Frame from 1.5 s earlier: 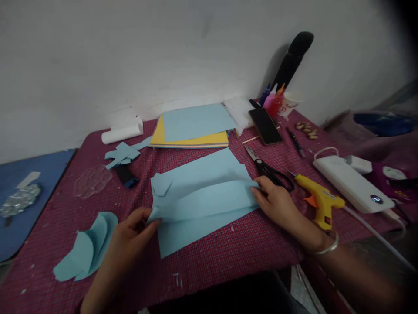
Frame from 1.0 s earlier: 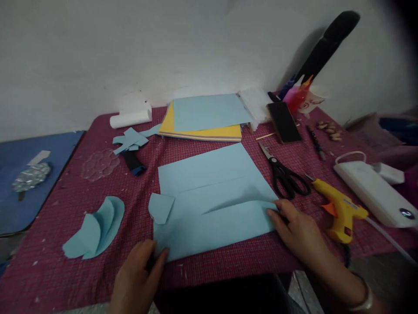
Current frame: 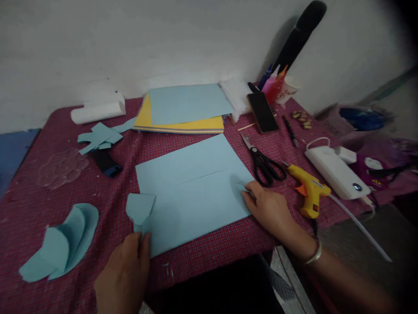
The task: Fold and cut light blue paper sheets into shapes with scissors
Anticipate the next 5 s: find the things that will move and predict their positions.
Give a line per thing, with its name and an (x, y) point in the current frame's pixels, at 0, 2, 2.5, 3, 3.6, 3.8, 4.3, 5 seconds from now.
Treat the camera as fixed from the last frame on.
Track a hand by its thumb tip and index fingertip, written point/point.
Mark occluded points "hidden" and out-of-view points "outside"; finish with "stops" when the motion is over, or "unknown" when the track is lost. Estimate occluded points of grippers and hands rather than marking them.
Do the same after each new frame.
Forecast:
long folded light blue paper strip: (199, 214) (198, 224) (198, 224) (198, 224) (198, 224) (186, 220) (194, 220) (194, 220)
small light blue paper petal template: (140, 208) (150, 172) (237, 205) (236, 204) (236, 201) (238, 200) (242, 200) (122, 216)
left hand: (147, 238)/(141, 240) (162, 188)/(166, 177) (239, 199)/(243, 194) (238, 193)/(242, 189) (230, 194)/(238, 185) (227, 218)/(234, 214) (236, 208)/(247, 182) (126, 230)/(123, 206)
right hand: (246, 193)/(248, 191) (235, 252)/(222, 226) (279, 232)/(270, 224) (264, 229)/(252, 212) (262, 228)/(250, 212) (262, 226)/(250, 213) (262, 225)/(255, 207) (262, 225)/(254, 209)

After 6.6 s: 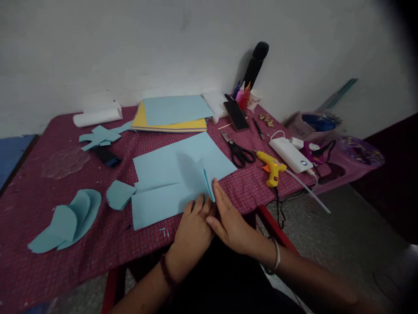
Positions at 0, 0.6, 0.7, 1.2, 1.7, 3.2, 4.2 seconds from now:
long folded light blue paper strip: (178, 199) (172, 188) (170, 188) (177, 186) (174, 186) (176, 195) (177, 190)
small light blue paper petal template: (120, 194) (120, 194) (120, 194) (120, 194) (120, 194) (120, 194) (120, 184)
left hand: (217, 223)/(219, 205) (200, 190)/(201, 199) (199, 189)/(197, 199) (201, 195)/(191, 208) (200, 199)/(192, 212) (214, 227)/(209, 200) (118, 192)/(122, 190)
right hand: (209, 217)/(214, 183) (215, 204)/(207, 189) (217, 205)/(209, 189) (220, 208)/(210, 194) (217, 214)/(204, 199) (201, 170)/(195, 158) (217, 214)/(206, 201)

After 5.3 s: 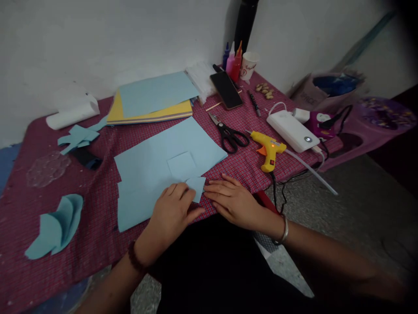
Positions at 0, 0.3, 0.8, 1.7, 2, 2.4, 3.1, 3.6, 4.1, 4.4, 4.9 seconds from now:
left hand: (201, 206)/(194, 197) (197, 197)/(197, 197) (187, 196)/(193, 180) (193, 196)/(194, 187) (193, 195)/(194, 188) (193, 197)/(194, 188) (187, 203)/(184, 200) (189, 204)/(188, 205) (186, 202)/(188, 203) (183, 208)/(188, 202) (205, 213)/(200, 191)

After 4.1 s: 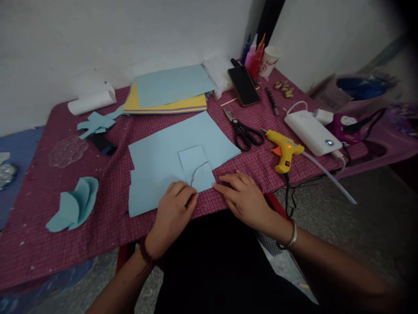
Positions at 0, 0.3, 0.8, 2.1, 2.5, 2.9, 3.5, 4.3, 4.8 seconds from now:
long folded light blue paper strip: (168, 178) (168, 178) (168, 178) (168, 178) (168, 178) (169, 182) (145, 133) (109, 114) (132, 137)
small light blue paper petal template: (203, 177) (203, 177) (203, 177) (203, 177) (203, 177) (203, 178) (187, 169) (129, 143) (125, 153)
black-handled scissors: (242, 130) (242, 130) (242, 130) (242, 130) (242, 130) (242, 130) (242, 130) (239, 132) (216, 143)
left hand: (196, 194)/(197, 196) (192, 200)/(198, 194) (213, 207)/(210, 185) (224, 209)/(213, 185) (222, 206)/(211, 185) (215, 204)/(211, 185) (187, 189)/(191, 175) (123, 141)/(123, 140) (119, 150)/(118, 143)
right hand: (225, 194)/(214, 186) (226, 194)/(213, 186) (225, 195)/(213, 186) (209, 178)/(206, 175) (208, 174)/(209, 177) (203, 178)/(205, 177) (187, 165)/(197, 162) (245, 140)/(243, 131) unknown

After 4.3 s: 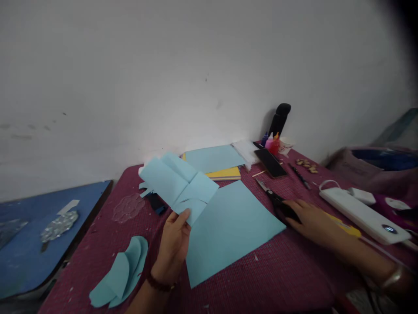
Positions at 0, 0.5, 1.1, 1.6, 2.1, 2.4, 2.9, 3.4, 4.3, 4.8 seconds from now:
long folded light blue paper strip: (178, 183) (187, 200) (191, 204) (192, 204) (193, 204) (193, 203) (193, 204) (196, 202) (199, 201) (206, 204)
small light blue paper petal template: (191, 209) (185, 217) (192, 223) (194, 223) (195, 223) (195, 223) (195, 223) (197, 224) (199, 227) (207, 234)
black-handled scissors: (277, 202) (261, 215) (228, 240) (226, 238) (225, 239) (225, 238) (226, 239) (229, 241) (234, 244) (235, 245)
left hand: (192, 209)/(188, 206) (184, 215)/(181, 207) (191, 220)/(187, 209) (193, 219)/(189, 209) (194, 220)/(189, 209) (194, 219)/(190, 209) (194, 220)/(190, 209) (197, 220)/(194, 216) (198, 224)/(197, 217) (206, 232)/(207, 225)

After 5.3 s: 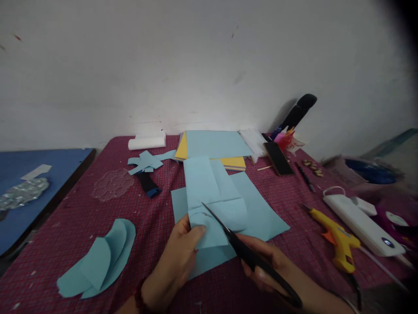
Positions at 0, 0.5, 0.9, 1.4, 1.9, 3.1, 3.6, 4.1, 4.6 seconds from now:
long folded light blue paper strip: (210, 194) (215, 194) (219, 198) (220, 197) (221, 198) (227, 202) (229, 207) (226, 207) (230, 208)
small light blue paper petal template: (210, 230) (210, 232) (211, 237) (214, 241) (213, 243) (212, 257) (215, 260) (216, 261) (216, 265)
black-handled scissors: (242, 249) (245, 249) (249, 250) (246, 252) (245, 252) (255, 254) (249, 250) (245, 251) (250, 253)
left hand: (209, 229)/(209, 220) (209, 231)/(209, 223) (209, 236)/(212, 228) (213, 240)/(214, 234) (212, 242)/(214, 236) (209, 256)/(213, 248) (213, 258)/(218, 254) (214, 256)/(218, 251) (211, 261)/(219, 259)
right hand: (256, 275)/(230, 240) (257, 273)/(233, 242) (260, 274)/(240, 244) (263, 281)/(235, 242) (261, 278)/(234, 243) (280, 277)/(243, 247) (266, 278)/(236, 243) (258, 281)/(234, 243) (260, 277)/(234, 245)

